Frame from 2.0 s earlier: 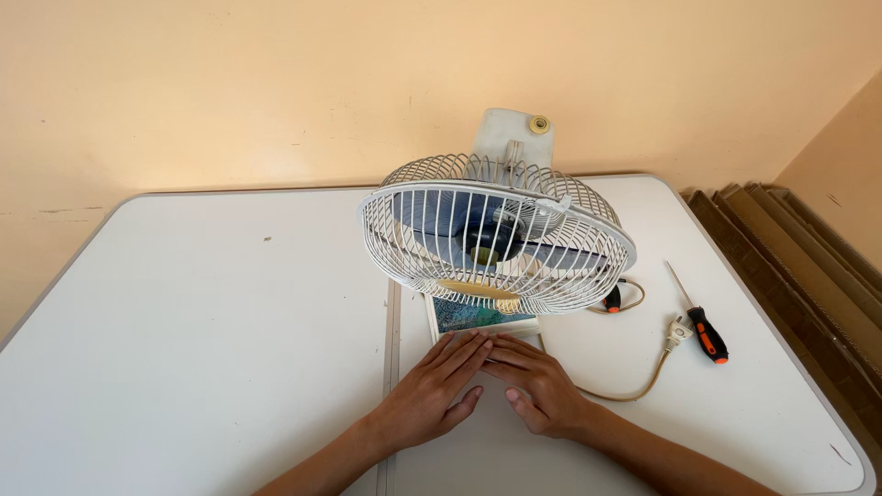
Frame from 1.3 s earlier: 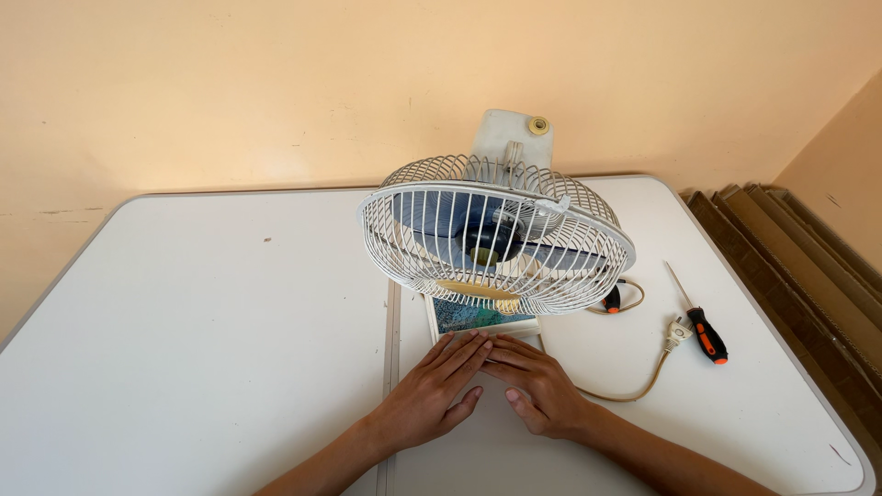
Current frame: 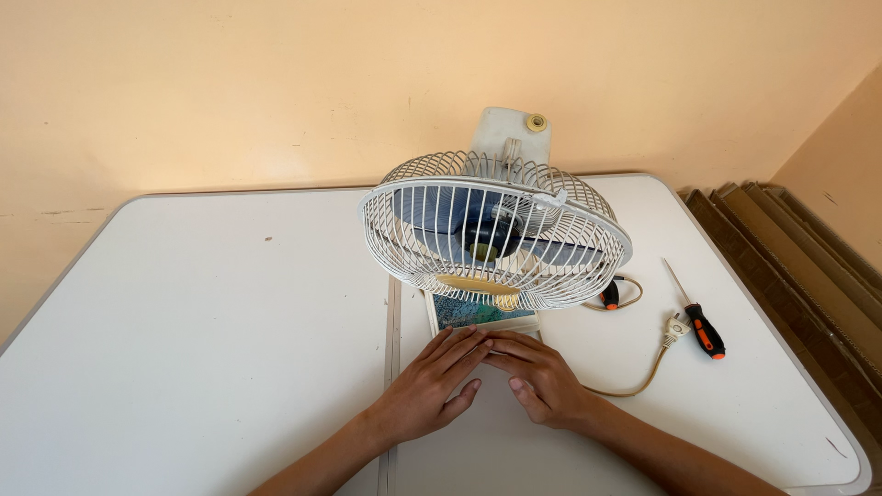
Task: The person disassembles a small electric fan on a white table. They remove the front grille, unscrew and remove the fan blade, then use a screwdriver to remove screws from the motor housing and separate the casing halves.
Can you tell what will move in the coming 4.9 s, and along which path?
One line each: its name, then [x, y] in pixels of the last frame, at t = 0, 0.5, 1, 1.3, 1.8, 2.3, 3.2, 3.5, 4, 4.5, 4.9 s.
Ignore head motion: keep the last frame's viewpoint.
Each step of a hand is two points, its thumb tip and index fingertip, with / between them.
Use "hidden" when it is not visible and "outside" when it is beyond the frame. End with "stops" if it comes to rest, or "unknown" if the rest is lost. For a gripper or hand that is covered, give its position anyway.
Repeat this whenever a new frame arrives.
white front fan grille with yellow center: [488, 251] [488, 251] [488, 251] [475, 250] [478, 247] [483, 249] [500, 246] [500, 241] stops
left hand: [479, 387]/[489, 342] [437, 372]/[460, 366] [429, 267]/[416, 150] [456, 320]/[422, 153] [457, 291]/[427, 162] [460, 295]/[427, 163] [465, 286]/[434, 158] [470, 286]/[439, 155] stops
right hand: [509, 377]/[482, 352] [521, 400]/[496, 365] [518, 296]/[584, 182] [499, 303]/[565, 170] [509, 289]/[574, 186] [514, 288]/[564, 180] [661, 232]/[613, 215] [606, 254]/[565, 254] [608, 267]/[575, 273] [607, 291]/[570, 274] [591, 274]/[563, 260]

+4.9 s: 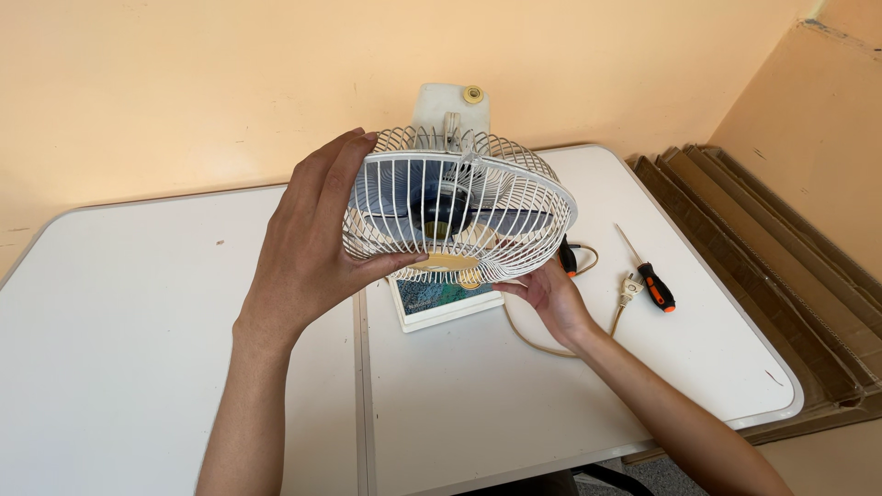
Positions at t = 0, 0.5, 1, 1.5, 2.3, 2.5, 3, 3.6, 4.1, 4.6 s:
white front fan grille with yellow center: [455, 222] [454, 222] [453, 221] [450, 224] [441, 218] [441, 217] [441, 219] [441, 220] [438, 222] [434, 227]
left hand: [421, 268]/[372, 138] [420, 272]/[371, 137] [420, 270]/[366, 140] [422, 268]/[368, 138] [322, 231]/[356, 221] [299, 219]/[345, 226] [311, 221]/[333, 221] [317, 231]/[321, 212] [319, 244]/[317, 224] [319, 248]/[328, 242]
right hand: [539, 247]/[514, 238] [519, 247]/[503, 239] [535, 237]/[521, 238] [490, 295]/[544, 211] [485, 287]/[537, 211] [486, 285]/[537, 215] [486, 286]/[537, 214] [485, 283]/[533, 218] [485, 285]/[533, 217] [480, 284]/[530, 226]

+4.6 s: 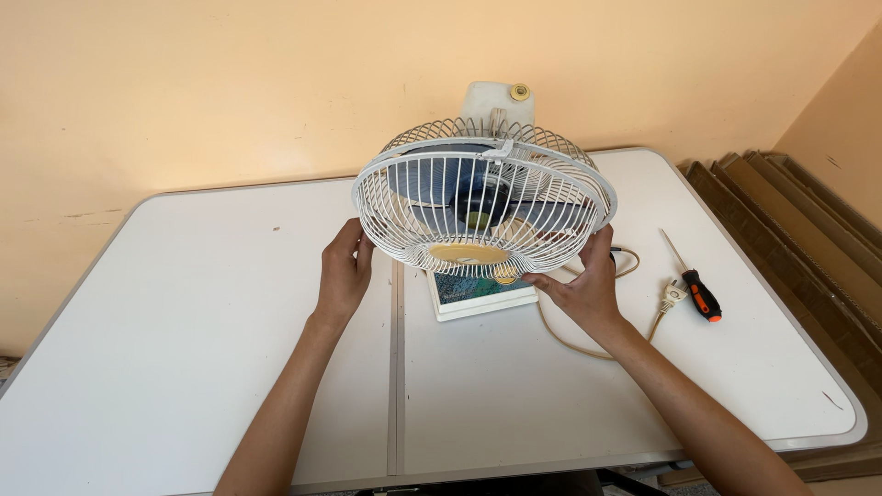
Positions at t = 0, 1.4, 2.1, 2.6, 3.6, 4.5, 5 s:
white front fan grille with yellow center: [477, 219] [473, 241] [429, 405] [235, 382] [192, 318] [180, 356] [180, 356]
left hand: [368, 234]/[376, 229] [361, 242]/[378, 238] [331, 355]/[333, 320] [123, 384]/[147, 345] [114, 327]/[120, 300] [98, 329]/[79, 300] [419, 258]/[413, 232]
right hand: [520, 277]/[574, 221] [528, 290]/[617, 235] [507, 431]/[564, 365] [329, 377]/[318, 355] [277, 318]/[261, 309] [332, 411]/[310, 368] [519, 291]/[524, 262]

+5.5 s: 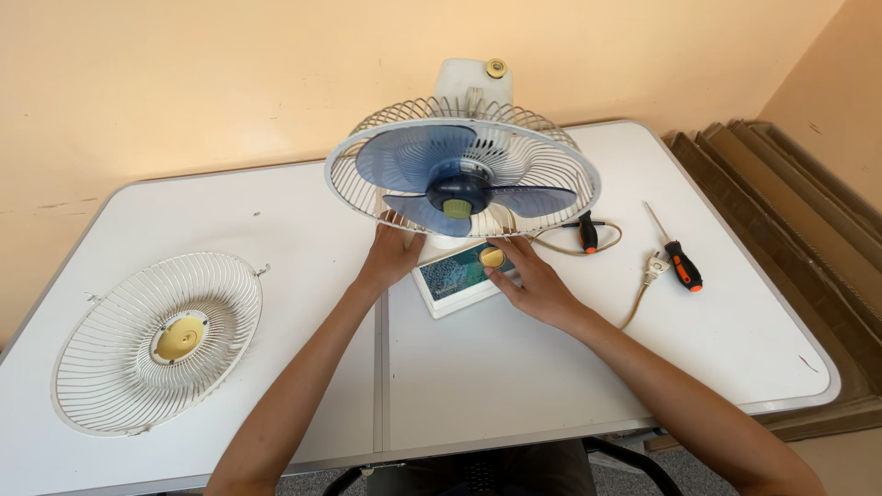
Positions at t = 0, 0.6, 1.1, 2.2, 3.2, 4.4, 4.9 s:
white rear fan grille with center hole: [464, 164] [464, 164] [464, 164] [464, 164] [464, 164] [515, 159] [509, 154]
blue three-bladed fan propeller: [459, 190] [459, 190] [459, 190] [459, 190] [459, 190] [508, 203] [503, 198]
green ribbed blade nut: [456, 208] [456, 208] [456, 208] [456, 208] [456, 208] [512, 219] [508, 214]
yellow control dial knob: [492, 256] [496, 258] [496, 256] [221, 338] [224, 362] stops
left hand: [422, 236]/[414, 209] [418, 261]/[391, 226] [416, 262]/[382, 227] [419, 261]/[387, 229] [295, 215]/[326, 155] [462, 190]/[433, 151] [460, 185]/[430, 145]
right hand: [486, 272]/[486, 239] [482, 268]/[511, 263] [478, 262]/[505, 257] [204, 366]/[226, 334] [485, 250]/[502, 240] [495, 222]/[518, 224] [499, 218]/[519, 230]

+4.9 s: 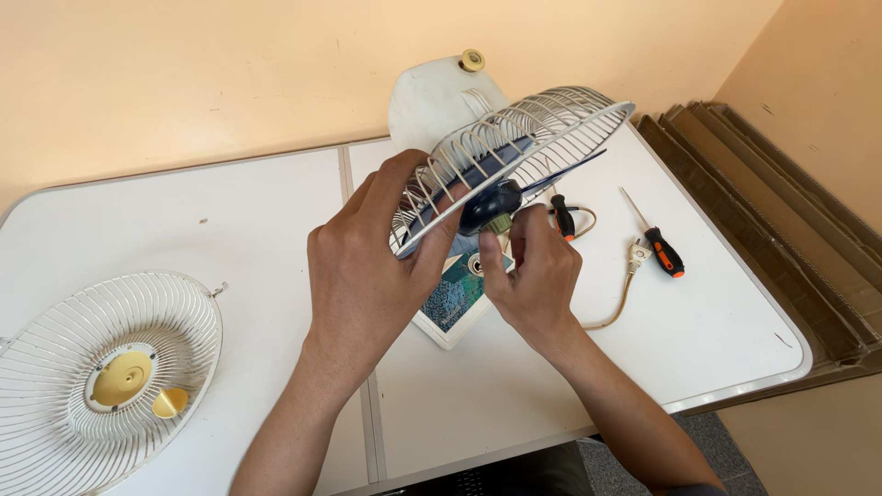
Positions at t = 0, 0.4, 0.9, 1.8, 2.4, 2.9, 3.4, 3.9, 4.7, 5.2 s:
white rear fan grille with center hole: [506, 161] [512, 164] [513, 161] [513, 160] [510, 163] [512, 160] [545, 143] [533, 159] [504, 162] [497, 172]
blue three-bladed fan propeller: [489, 204] [494, 206] [494, 205] [495, 203] [493, 206] [493, 205] [496, 212] [487, 216] [490, 204] [605, 268]
green ribbed blade nut: [499, 223] [501, 226] [501, 226] [502, 226] [500, 229] [483, 258] [246, 349] [188, 376] stops
right hand: [492, 229]/[513, 241] [492, 234]/[509, 246] [497, 236]/[513, 246] [486, 242]/[511, 243] [485, 237]/[512, 238] [475, 265]/[494, 266] [250, 377]/[260, 348] [245, 396]/[243, 362] [452, 230]/[518, 173] [571, 284]/[621, 239]

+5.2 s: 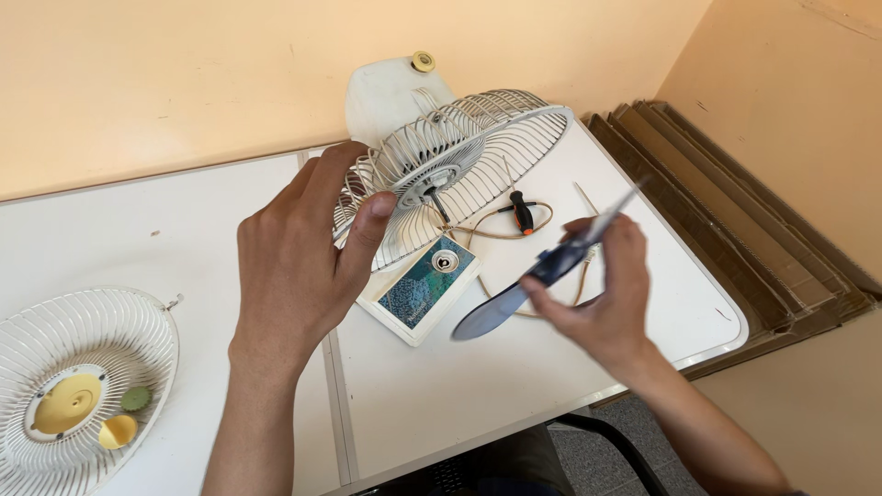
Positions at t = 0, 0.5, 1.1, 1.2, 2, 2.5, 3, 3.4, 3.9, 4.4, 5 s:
white rear fan grille with center hole: [448, 171] [449, 169] [452, 158] [452, 160] [453, 163] [445, 163] [454, 166] [464, 191] [453, 317] [386, 404] [84, 250]
blue three-bladed fan propeller: [557, 262] [615, 127] [549, 144] [540, 155] [530, 163] stops
left hand: [393, 188]/[362, 159] [388, 187]/[355, 158] [396, 189]/[365, 156] [396, 188]/[365, 156] [394, 190]/[363, 156] [397, 193]/[356, 160] [409, 217]/[361, 167] [427, 249]/[372, 181] [332, 349]/[336, 295] [176, 456]/[271, 425] outside/[70, 484]
right hand: [525, 279]/[570, 233] [586, 130]/[624, 119] [556, 162]/[565, 146] [551, 178]/[558, 165] [519, 236]/[523, 190] [431, 223]/[443, 187] [435, 221]/[444, 193] [460, 240]/[481, 199] [522, 346]/[538, 333] [476, 459]/[471, 404] [217, 264]/[210, 268]

